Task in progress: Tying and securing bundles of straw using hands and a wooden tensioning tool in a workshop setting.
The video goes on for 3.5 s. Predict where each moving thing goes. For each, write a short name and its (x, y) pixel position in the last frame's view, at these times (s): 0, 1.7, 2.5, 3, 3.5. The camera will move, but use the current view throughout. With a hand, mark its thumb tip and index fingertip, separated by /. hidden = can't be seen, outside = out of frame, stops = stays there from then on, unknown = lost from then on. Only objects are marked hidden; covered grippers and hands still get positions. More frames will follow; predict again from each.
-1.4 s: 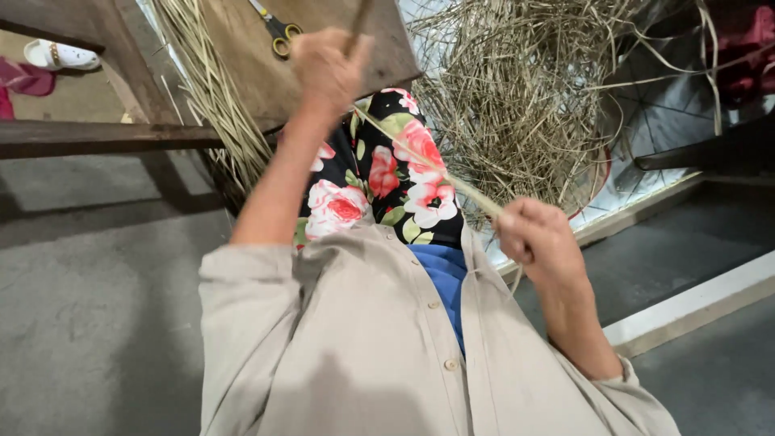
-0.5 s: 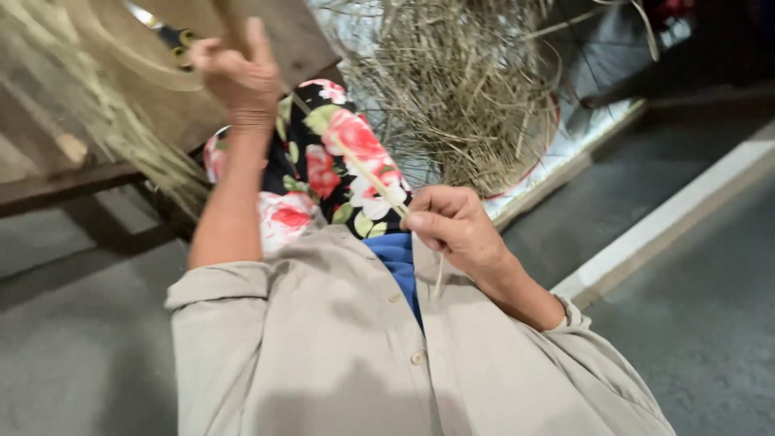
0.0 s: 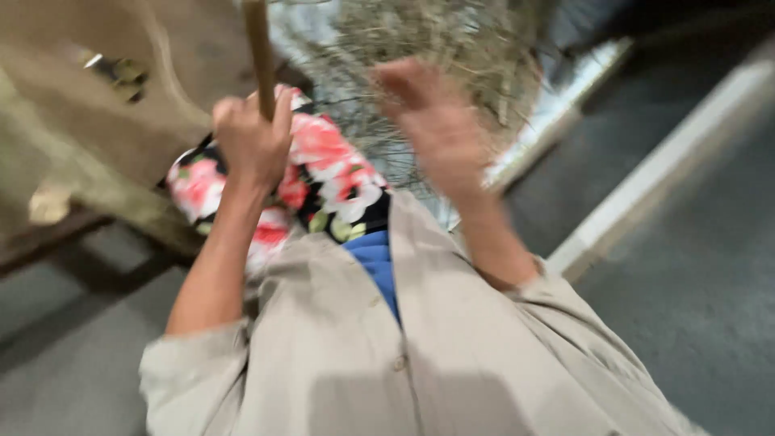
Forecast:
wooden stick tool: (262, 73) hidden (163, 82) (289, 156) (310, 117)
thin split straw strip: (170, 79) (328, 181) (293, 171) (337, 195) (356, 190)
right hand: (424, 127)/(410, 78) (363, 209)/(366, 221) (351, 208)/(350, 219) (364, 210)/(368, 217) (366, 223)/(378, 231)

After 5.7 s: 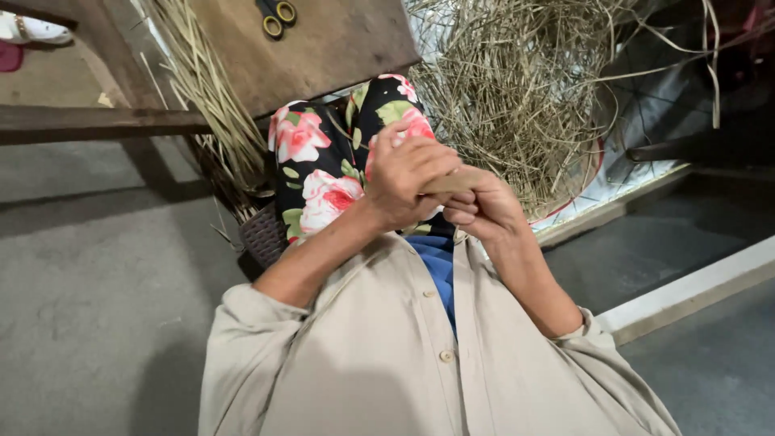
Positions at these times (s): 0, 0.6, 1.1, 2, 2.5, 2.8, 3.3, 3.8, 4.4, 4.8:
wooden stick tool: (438, 187) (424, 202) (444, 194) (275, 42) (402, 139) (345, 47) (399, 165) (355, 83) (326, 119) (357, 154)
thin split straw strip: hidden hidden (365, 126) (394, 148) (417, 178) (401, 161) (433, 176) (417, 163) (410, 159) (374, 129)
left hand: (456, 182)/(461, 164) (451, 189)/(453, 172) (462, 178)/(466, 153) (297, 66)/(294, 69) (427, 135)/(410, 151) (350, 54)/(334, 79) (412, 154)/(413, 160) (369, 68)/(354, 86) (347, 117)/(352, 126) (409, 157)/(399, 159)
right hand: (446, 175)/(461, 185) (462, 158)/(463, 169) (459, 169)/(473, 183) (443, 202)/(451, 215) (431, 199)/(435, 212) (454, 215)/(455, 226) (453, 186)/(456, 199) (442, 191)/(442, 200) (442, 182)/(436, 184) (420, 185)/(414, 196)

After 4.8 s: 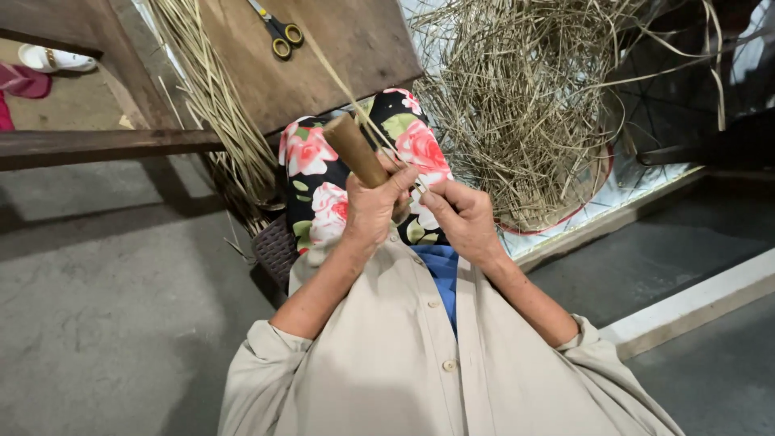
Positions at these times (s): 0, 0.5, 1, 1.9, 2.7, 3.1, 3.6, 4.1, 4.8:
wooden stick tool: (366, 163) (298, 139) (374, 160) (314, 159) (341, 171) (320, 151) (265, 109) (383, 170) (380, 66)
thin split straw strip: (381, 139) (392, 171) (412, 185) (384, 183) (382, 164) (383, 174) (378, 168) (418, 186) (420, 177)
left hand: (416, 165)/(407, 168) (355, 124)/(343, 128) (409, 166)/(407, 180) (367, 154)/(360, 162) (387, 176)/(384, 173) (368, 155)/(366, 150) (306, 105)/(304, 102) (398, 153)/(398, 154) (387, 71)/(364, 95)
right hand: (427, 192)/(422, 202) (449, 213)/(447, 220) (423, 185)/(427, 193) (409, 211)/(408, 213) (400, 195)/(400, 198) (407, 203)/(409, 210) (436, 220)/(436, 224) (431, 202)/(430, 205) (459, 225)/(458, 230)

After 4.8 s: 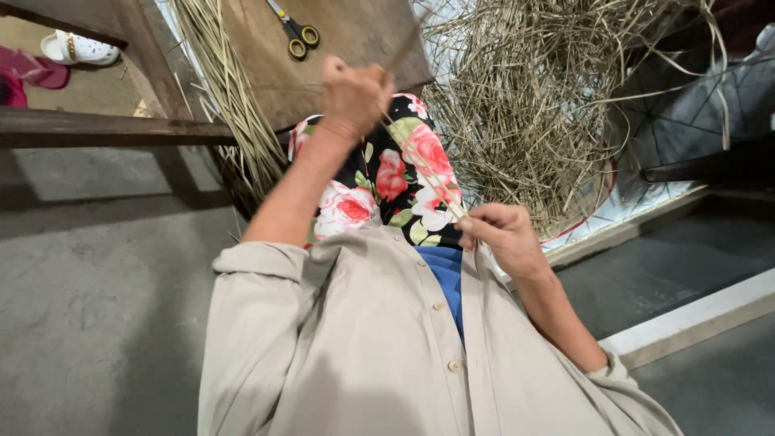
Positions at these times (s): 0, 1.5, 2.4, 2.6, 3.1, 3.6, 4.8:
wooden stick tool: (390, 67) (257, 44) (410, 139) (408, 130) (236, 29) (309, 114) (343, 165)
thin split straw strip: (424, 176) (523, 138) (388, 105) (431, 127) (406, 124) (491, 106) (444, 159)
left hand: (397, 72)/(373, 94) (278, 40)/(281, 68) (445, 152)/(439, 148) (442, 155)/(437, 149) outside/(251, 11) (337, 128)/(314, 109) (367, 205)/(361, 207)
right hand: (460, 223)/(458, 228) (545, 195)/(541, 199) (431, 171)/(428, 165) (437, 168)/(433, 165) (486, 184)/(481, 188) (486, 114)/(484, 124) (574, 89)/(582, 84)

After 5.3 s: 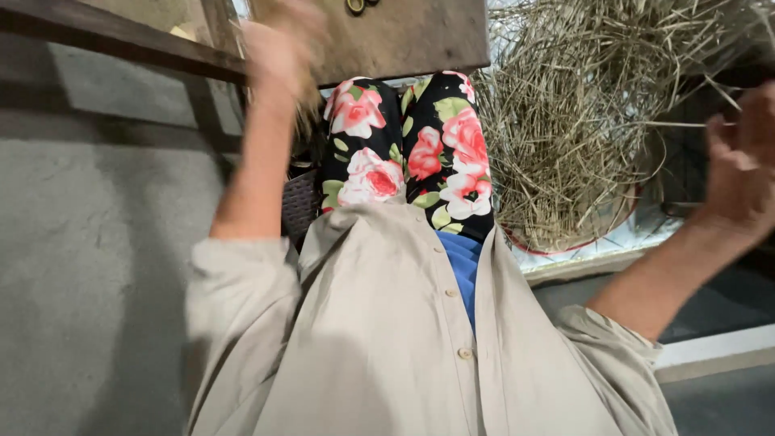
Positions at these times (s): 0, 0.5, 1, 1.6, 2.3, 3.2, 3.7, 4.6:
wooden stick tool: (297, 55) (322, 136) (355, 122) (296, 163) (389, 23) (395, 17) stops
thin split straw strip: (414, 126) (342, 101) (387, 111) (408, 106) (428, 50) (386, 82) (388, 81) (377, 76)
bundle of long straw strips: (280, 45) (280, 45) (280, 45) (280, 45) (280, 45) (280, 45) (278, 42) (270, 32)
left hand: (311, 62)/(328, 67) (363, 124)/(354, 131) (392, 136)/(388, 143) (298, 180)/(296, 180) (379, 15)/(382, 18) (309, 117)/(282, 105) (326, 108)/(319, 96) (311, 38)/(323, 47)
right hand: (756, 122)/(750, 116) (409, 140)/(405, 133) (382, 122)/(385, 119) (407, 116)/(406, 111) (422, 67)/(423, 62) (379, 91)/(382, 88) (380, 92)/(383, 88) (370, 91)/(370, 90)

